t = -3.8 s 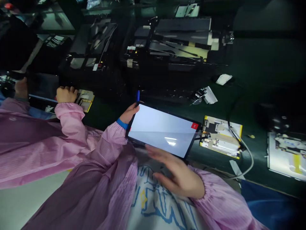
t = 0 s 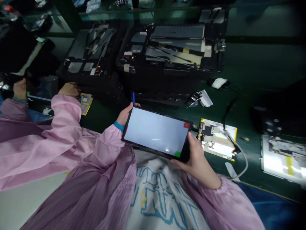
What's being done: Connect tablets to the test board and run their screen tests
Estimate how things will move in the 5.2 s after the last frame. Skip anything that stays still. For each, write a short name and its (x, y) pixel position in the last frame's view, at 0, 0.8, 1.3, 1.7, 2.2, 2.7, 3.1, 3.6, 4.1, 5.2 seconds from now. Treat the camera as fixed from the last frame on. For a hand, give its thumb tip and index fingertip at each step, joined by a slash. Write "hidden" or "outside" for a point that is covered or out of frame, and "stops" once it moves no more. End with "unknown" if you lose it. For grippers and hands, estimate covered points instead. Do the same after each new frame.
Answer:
black tablet: (157, 133) (156, 131) (155, 131) (153, 130) (152, 127) (151, 127) (151, 129) (153, 130) (158, 134) (156, 134)
white USB cable: (245, 159) (245, 159) (245, 159) (232, 131) (194, 136) (190, 137) (191, 141) (193, 142) (197, 146) (195, 147)
left hand: (133, 100)/(139, 107) (132, 101)/(140, 105) (132, 99)/(139, 105) (131, 98)/(138, 103) (131, 95)/(137, 101) (130, 95)/(135, 100) (131, 96)/(133, 101) (130, 97)/(133, 102) (132, 100)/(135, 105) (133, 101)/(136, 105)
right hand: (172, 156)/(188, 133) (161, 152)/(153, 144) (191, 138)/(195, 128) (230, 131)/(224, 130) (198, 136)/(192, 142) (193, 137)/(190, 142) (194, 139)/(194, 147) (195, 141)/(196, 150) (197, 148)/(191, 146) (195, 150)/(189, 145)

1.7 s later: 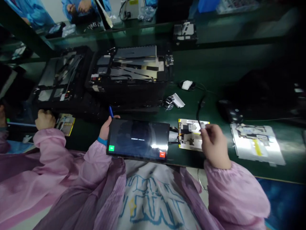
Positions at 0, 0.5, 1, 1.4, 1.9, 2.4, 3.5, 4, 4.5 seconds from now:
white USB cable: (203, 129) (173, 140) (171, 141) (172, 145) (173, 146) (176, 149) (176, 150) hidden hidden
right hand: (200, 130)/(197, 130) (176, 139)/(174, 145) (174, 141)/(172, 146) (174, 143)/(176, 150) (174, 145)/(177, 153) (175, 152)/(172, 151) (175, 153)/(171, 149) (190, 146)/(191, 135) unknown

